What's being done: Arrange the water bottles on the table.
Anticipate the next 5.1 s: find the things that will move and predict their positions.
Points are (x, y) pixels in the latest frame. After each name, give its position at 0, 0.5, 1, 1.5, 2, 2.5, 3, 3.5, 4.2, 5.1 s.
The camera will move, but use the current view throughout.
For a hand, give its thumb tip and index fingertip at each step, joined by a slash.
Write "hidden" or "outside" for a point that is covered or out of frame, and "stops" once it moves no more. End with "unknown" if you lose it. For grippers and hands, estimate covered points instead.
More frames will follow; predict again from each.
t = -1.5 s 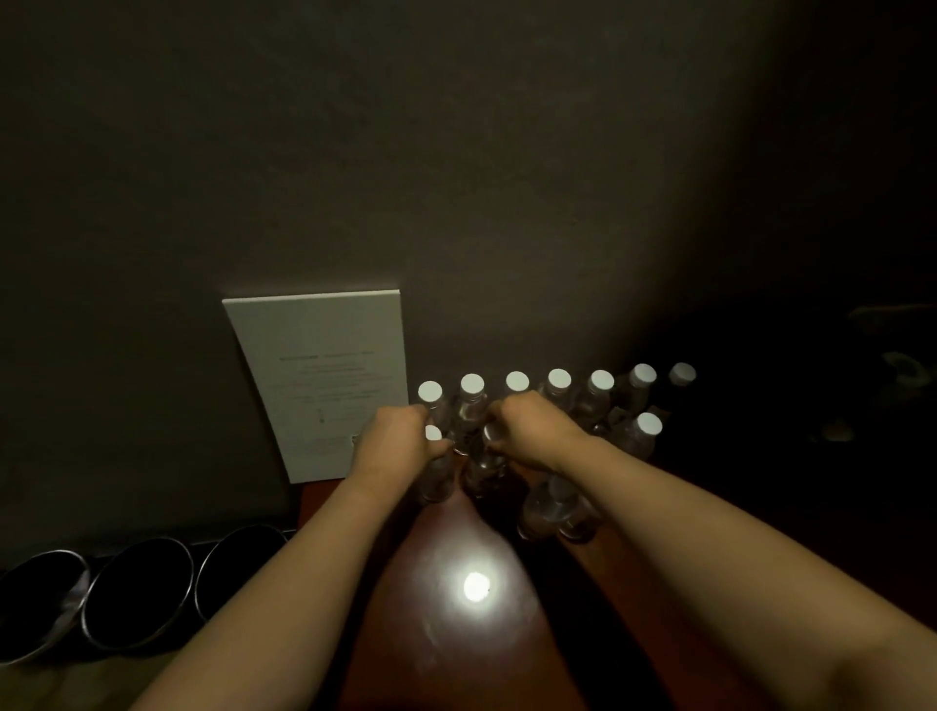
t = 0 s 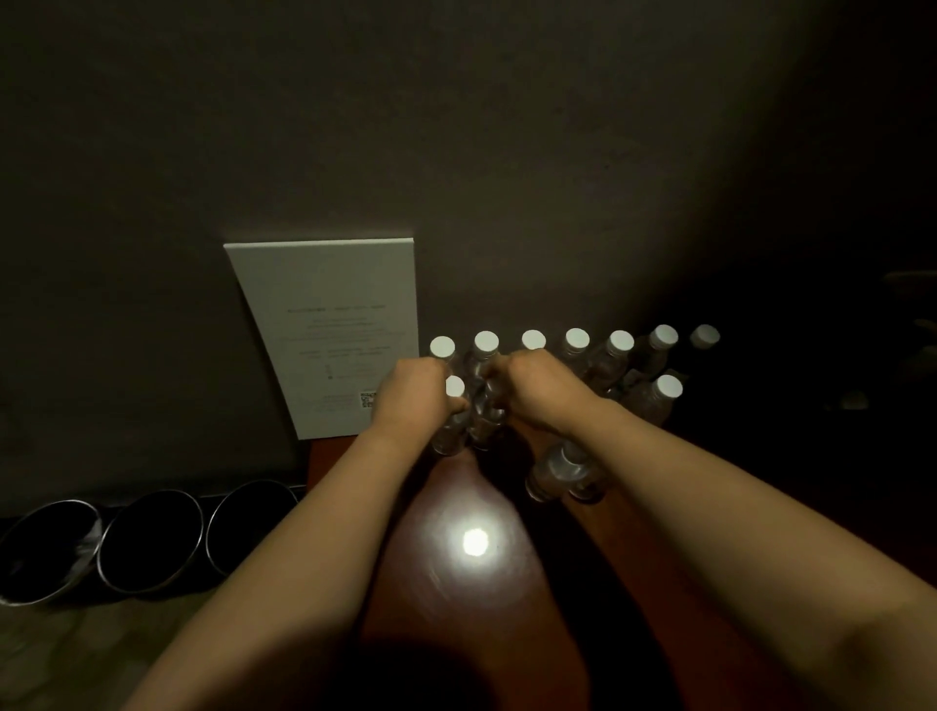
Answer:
clear water bottle with white cap: (553, 471) (553, 471) (553, 471) (552, 455) (544, 417) (534, 410) (535, 408) (538, 410) (538, 414) (555, 424)
clear water bottle with white cap: (590, 482) (590, 482) (590, 482) (590, 482) (590, 482) (590, 482) (590, 482) (590, 482) (590, 482) (604, 456)
left hand: (461, 401)/(444, 388) (462, 400)/(442, 388) (510, 382)/(495, 356) (493, 394)/(492, 402) (497, 390)/(495, 386) (497, 388)/(498, 372) (500, 389)/(496, 369) (497, 390)/(494, 378) (496, 392)/(492, 384) (554, 381)/(545, 384)
right hand: (499, 391)/(483, 370) (501, 389)/(487, 372) (580, 439)/(570, 415) (573, 435)/(583, 429) (542, 400)/(560, 382) (553, 385)/(536, 373) (551, 388)/(535, 378) (552, 390)/(530, 376) (549, 389)/(523, 372) (626, 440)/(610, 430)

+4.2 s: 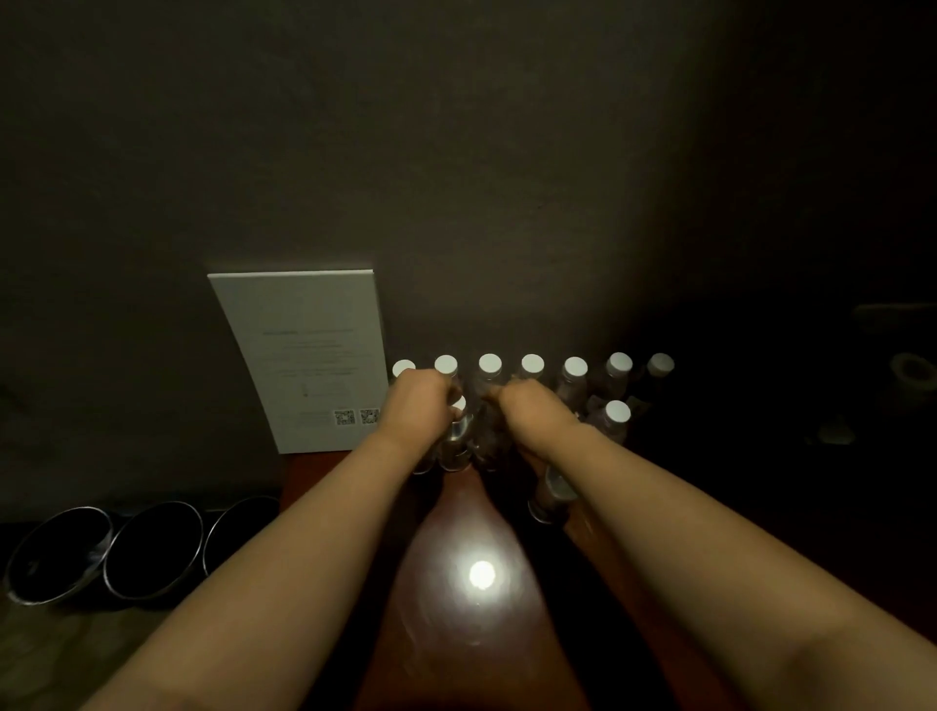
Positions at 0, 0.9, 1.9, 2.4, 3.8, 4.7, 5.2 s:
clear water bottle with white cap: (553, 491) (558, 478) (535, 430) (534, 431) (543, 435) stops
clear water bottle with white cap: (609, 424) (609, 424) (609, 424) (609, 424) (616, 433) (587, 430) (581, 433)
left hand: (452, 412)/(450, 404) (505, 403)/(499, 405) (509, 406)/(501, 394) (510, 406)/(501, 396) (550, 399)/(542, 384) (549, 400)/(539, 404) (548, 402)/(537, 405)
right hand: (501, 410)/(481, 394) (573, 462)/(561, 452) (545, 401)/(532, 402) (546, 405)/(534, 403) (610, 407)/(598, 393) (583, 409)/(590, 402) (582, 411)/(578, 392)

